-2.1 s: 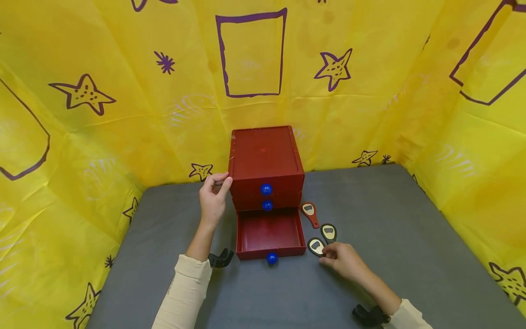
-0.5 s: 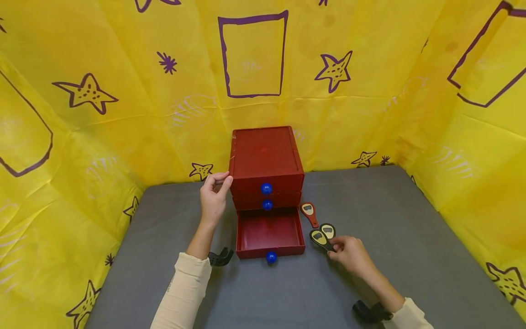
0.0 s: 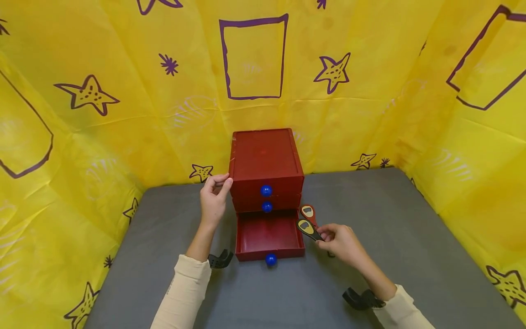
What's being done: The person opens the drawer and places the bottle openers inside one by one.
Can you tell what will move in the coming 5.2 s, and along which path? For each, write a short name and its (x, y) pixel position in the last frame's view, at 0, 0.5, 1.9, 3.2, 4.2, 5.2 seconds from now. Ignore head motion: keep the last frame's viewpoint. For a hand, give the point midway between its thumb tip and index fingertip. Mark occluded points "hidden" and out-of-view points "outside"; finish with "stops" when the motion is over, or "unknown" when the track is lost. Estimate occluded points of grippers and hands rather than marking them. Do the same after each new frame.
black bottle opener: (310, 230) (283, 227) (258, 235) stops
right hand: (316, 240) (289, 236) (258, 237) (311, 224) (325, 242) (329, 245)

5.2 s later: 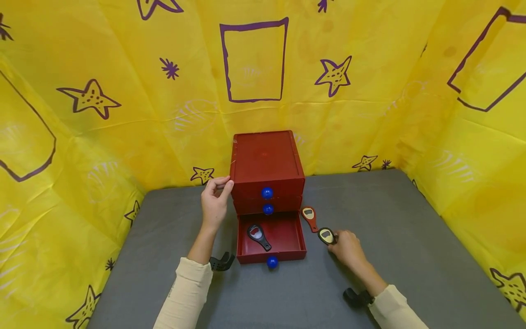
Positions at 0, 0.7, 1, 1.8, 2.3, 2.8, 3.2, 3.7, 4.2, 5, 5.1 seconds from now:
black bottle opener: (329, 239) (328, 229) (323, 226) (297, 227) (279, 228) (273, 229) (274, 235) stops
right hand: (331, 247) (331, 238) (326, 232) (300, 232) (279, 234) (274, 237) (267, 233) (286, 228) (305, 220) (309, 225) (309, 225)

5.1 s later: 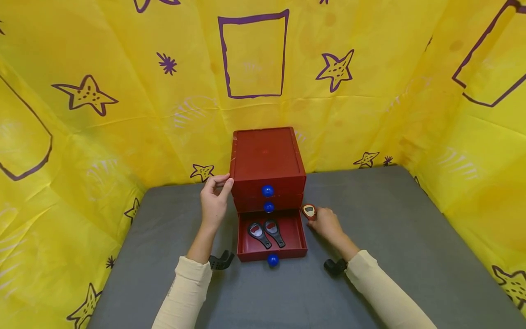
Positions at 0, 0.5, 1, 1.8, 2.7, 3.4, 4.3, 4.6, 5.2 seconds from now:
red bottle opener: (311, 214) (311, 215) (313, 218) (307, 225) (288, 225) (284, 224) (290, 229) stops
right hand: (310, 223) (313, 223) (316, 225) (311, 231) (290, 233) (287, 232) (279, 234) (277, 247) (274, 274)

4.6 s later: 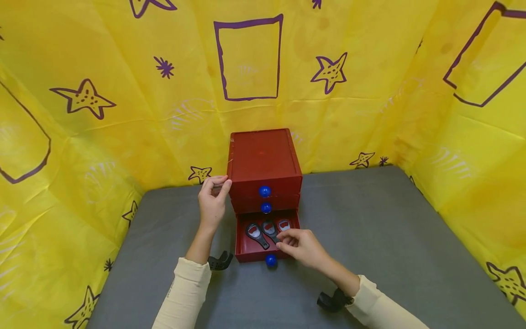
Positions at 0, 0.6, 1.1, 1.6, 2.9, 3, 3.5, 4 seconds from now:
red drawer with blue knob: (270, 239) (270, 239) (270, 239) (269, 228) (267, 217) stops
right hand: (274, 246) (272, 274) (267, 270) (265, 249) (263, 226) (263, 227) (267, 227) (291, 221)

